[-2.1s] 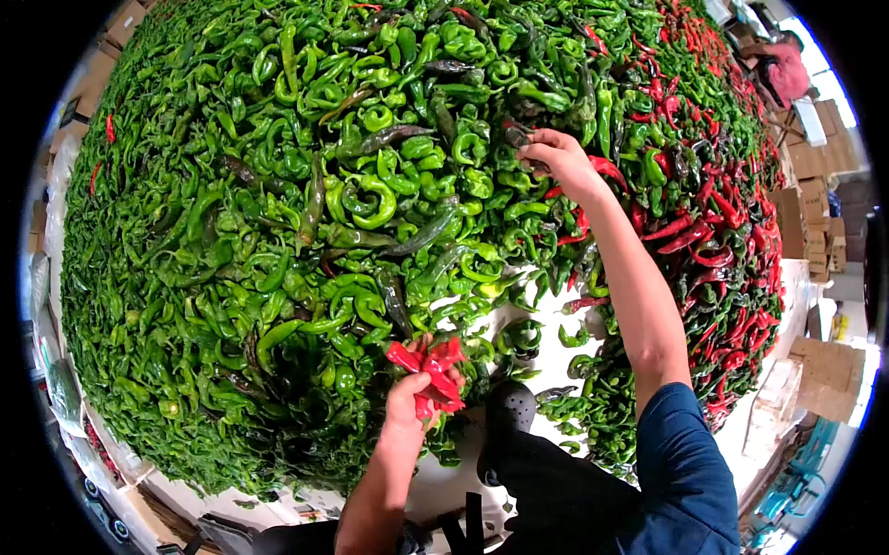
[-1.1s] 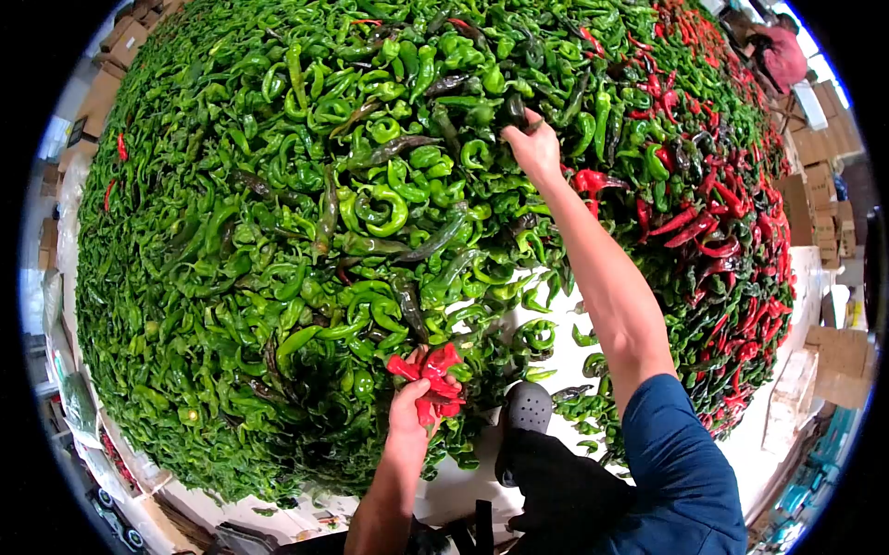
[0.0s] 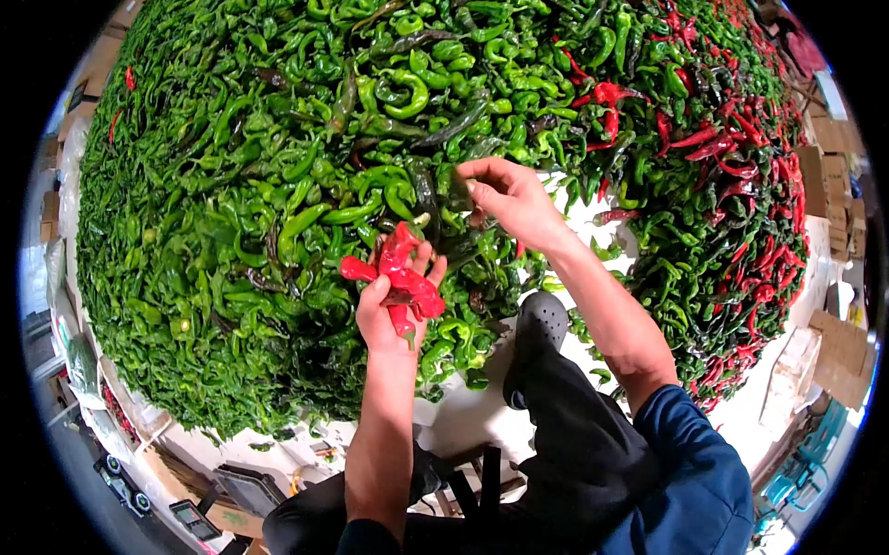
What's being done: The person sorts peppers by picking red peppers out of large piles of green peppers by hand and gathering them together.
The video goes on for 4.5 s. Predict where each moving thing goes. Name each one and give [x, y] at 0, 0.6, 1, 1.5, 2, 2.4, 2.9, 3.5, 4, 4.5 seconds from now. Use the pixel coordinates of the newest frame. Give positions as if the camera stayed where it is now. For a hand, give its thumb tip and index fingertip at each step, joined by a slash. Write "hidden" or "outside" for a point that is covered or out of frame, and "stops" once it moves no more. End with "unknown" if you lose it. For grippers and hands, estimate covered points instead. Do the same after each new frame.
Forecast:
bunch of red peppers: [397, 276] [420, 285] [427, 275] [446, 292] [461, 301] [450, 295] [454, 295] [461, 285] [480, 256] [485, 252]
dark green-red pepper: [465, 194] [465, 270] [453, 255] hidden hidden hidden hidden hidden hidden hidden
clump of stubby red peppers: [608, 100] [608, 100] [608, 100] [608, 100] [608, 100] [606, 106] [603, 115] [593, 194] [531, 216] [504, 209]
left hand: [383, 280]/[386, 238] [402, 288]/[425, 248] [433, 293]/[439, 248] [449, 293]/[441, 252] [466, 299]/[464, 258] [451, 297]/[450, 258] [455, 299]/[457, 259] [458, 286]/[481, 259] [487, 252]/[479, 220] [482, 255]/[468, 219]
right hand: [466, 185]/[458, 181] [445, 302]/[473, 259] [459, 311]/[460, 266] [500, 333]/[473, 298] [537, 136]/[530, 121] [597, 117]/[595, 103] [609, 130]/[616, 121] [597, 200]/[592, 186] [543, 232]/[526, 195] [524, 221]/[511, 196]

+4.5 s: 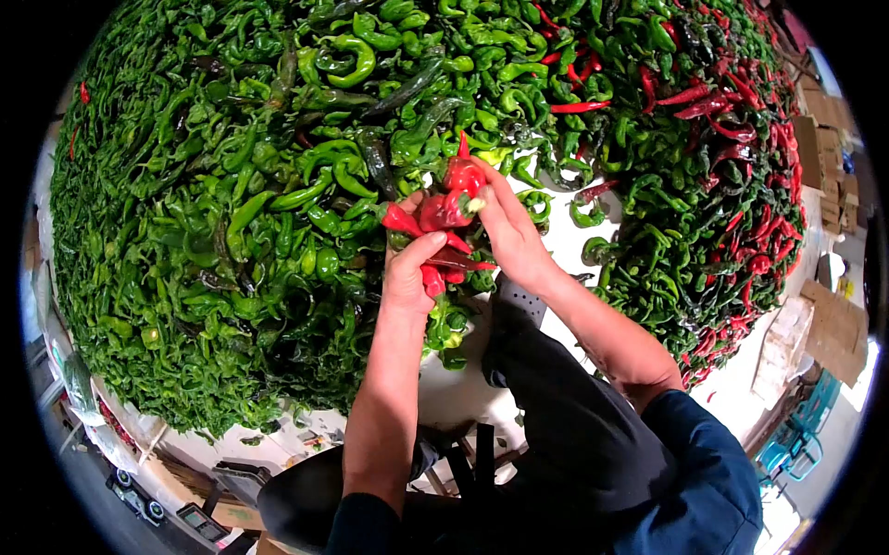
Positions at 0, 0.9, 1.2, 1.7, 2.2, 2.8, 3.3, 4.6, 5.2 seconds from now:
bunch of red peppers: [442, 229] [158, 510] outside [241, 504] [303, 459] hidden hidden hidden hidden
left hand: [438, 233]/[423, 192] [152, 510]/[137, 474] [198, 554]/[189, 541] [235, 503]/[237, 485] [290, 463]/[299, 453] [177, 550]/[170, 541] [359, 503]/[362, 493] [421, 428]/[413, 384] [408, 433]/[402, 391]
right hand: [482, 191]/[469, 162] [120, 523]/[123, 492] outside/[165, 544] [228, 523]/[229, 495] [283, 455]/[298, 447] [167, 548]/[156, 529] [739, 226]/[727, 211] [564, 145]/[557, 116] [547, 177]/[542, 164]

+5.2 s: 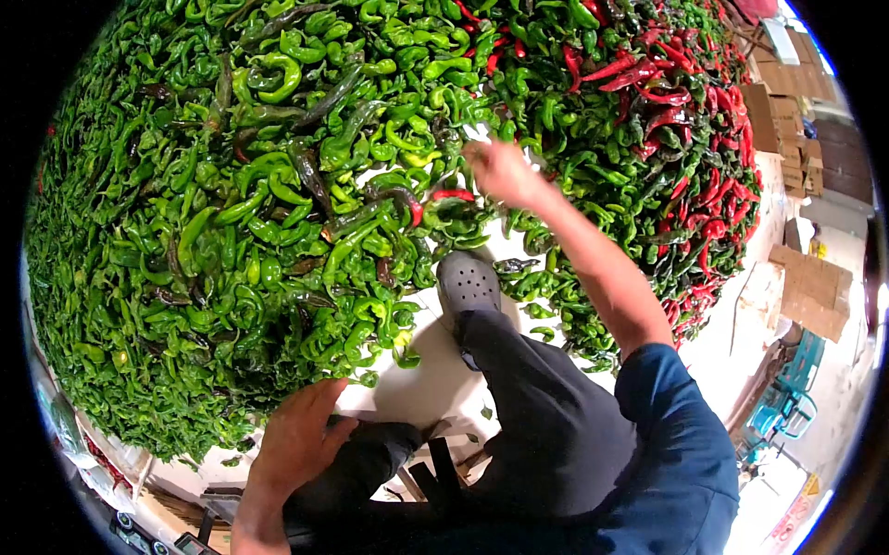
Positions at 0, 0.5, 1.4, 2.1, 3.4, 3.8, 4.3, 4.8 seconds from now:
bunch of slim red peppers: hidden hidden [424, 105] [453, 191] [400, 294] [404, 305] [408, 318] [350, 316]
left hand: [353, 427]/[342, 385] [355, 417]/[344, 377] [350, 409]/[341, 375] [358, 407]/[348, 374] [391, 265]/[404, 249] [398, 281]/[412, 260] [414, 295]/[408, 291] [359, 292]/[353, 282]
right hand: [472, 165]/[467, 153] [433, 189]/[419, 168] [445, 108]/[442, 97] [463, 200]/[463, 185] [397, 252]/[394, 261] [378, 288]/[391, 259] [457, 240]/[467, 221] [442, 256]/[440, 261]

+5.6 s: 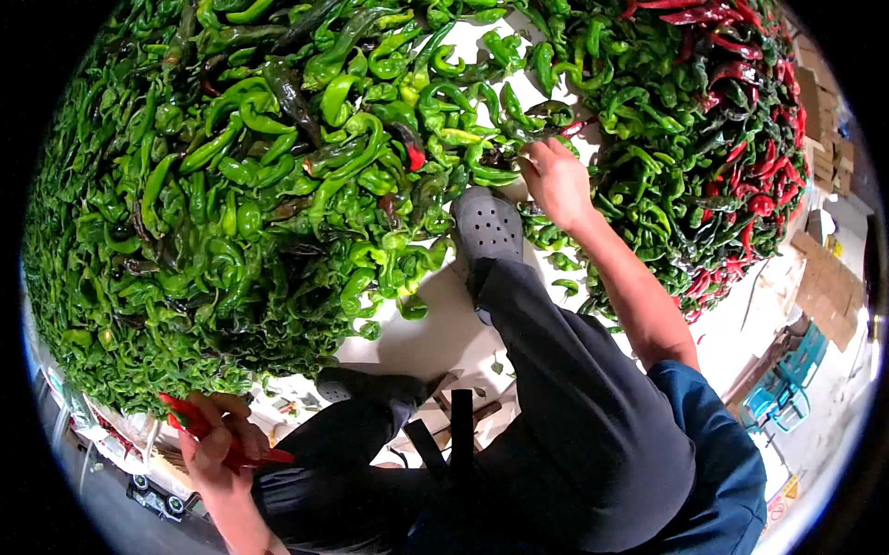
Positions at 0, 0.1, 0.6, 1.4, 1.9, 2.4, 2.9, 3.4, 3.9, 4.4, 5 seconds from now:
bunch of slim red peppers: [215, 433] [223, 430] [210, 396] [231, 387] [232, 379] [239, 410] [274, 425] [257, 398] [252, 387] [257, 386] [259, 342]
left hand: [222, 430]/[217, 415] [233, 424]/[226, 410] [249, 405]/[239, 394] [272, 394]/[262, 389] [275, 389]/[268, 385] [283, 416]/[275, 406] [315, 452]/[309, 430] [295, 411]/[283, 392] [293, 400]/[283, 396] [300, 401]/[293, 396] [279, 348]/[272, 317]
right hand: [520, 163]/[526, 153] [497, 156]/[503, 131] [460, 270]/[463, 241] [452, 157]/[458, 150] [435, 142]/[447, 143] [638, 341]/[643, 336] [641, 374]/[644, 374] [559, 181]/[558, 162] [562, 98]/[561, 76] [513, 150]/[498, 118] [556, 82]/[542, 69]

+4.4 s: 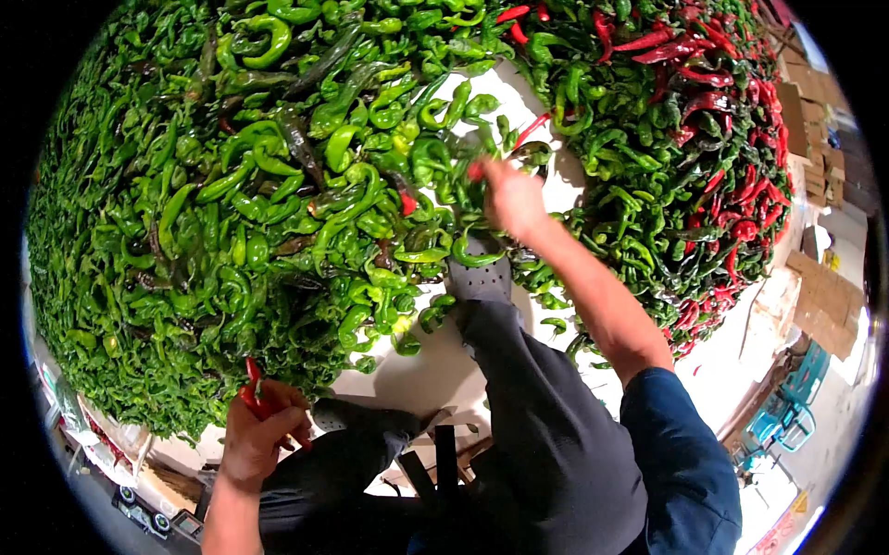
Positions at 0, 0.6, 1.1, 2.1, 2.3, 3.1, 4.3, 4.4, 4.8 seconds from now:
bunch of slim red peppers: [258, 398] [263, 360] [330, 289] [329, 252] [320, 249] [325, 238] [226, 408] [232, 469] outside
long red pepper: [531, 130] [526, 135] [516, 137] [339, 246] [331, 245] [339, 232] hidden hidden hidden
long green pepper: hidden hidden hidden hidden hidden [377, 185] [242, 397] [247, 465] outside
dark reddish-brown pepper: hidden hidden hidden [416, 92] [420, 103] [407, 174] [367, 407] [390, 505] outside
left hand: [297, 415]/[291, 411] [281, 365]/[276, 339] [351, 287]/[344, 267] [334, 243]/[324, 213] [325, 246]/[313, 209] [329, 242]/[316, 196] [223, 406]/[212, 361] [221, 470]/[208, 433] outside
right hand: [499, 196]/[485, 166] [540, 129]/[527, 118] [515, 141]/[512, 140] [433, 94]/[425, 89] [437, 103]/[428, 98] [386, 185]/[374, 179] [318, 412]/[327, 381] [341, 508]/[346, 477] outside

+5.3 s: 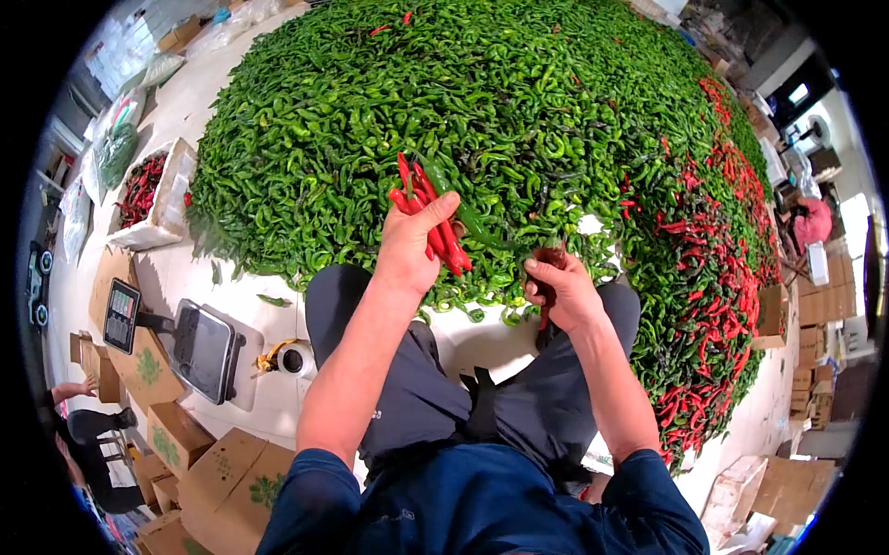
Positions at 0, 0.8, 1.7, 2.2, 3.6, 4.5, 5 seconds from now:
bunch of slim red peppers: [429, 216] [420, 224] [407, 210] [434, 213] [453, 227] [238, 261] [267, 249]
dark reddish-brown pepper: [549, 275] [514, 250] [518, 192] [549, 219] hidden [227, 231] hidden
left hand: [449, 197]/[438, 189] [442, 209]/[431, 201] [409, 194]/[407, 174] [439, 198]/[434, 173] [470, 230]/[459, 187] [232, 247]/[228, 227] [258, 224]/[257, 217]
right hand: [531, 262]/[536, 258] [497, 238]/[493, 235] [500, 176]/[502, 178] [539, 209]/[536, 199] [627, 448]/[628, 449] [243, 223]/[247, 235] [289, 255]/[291, 209]

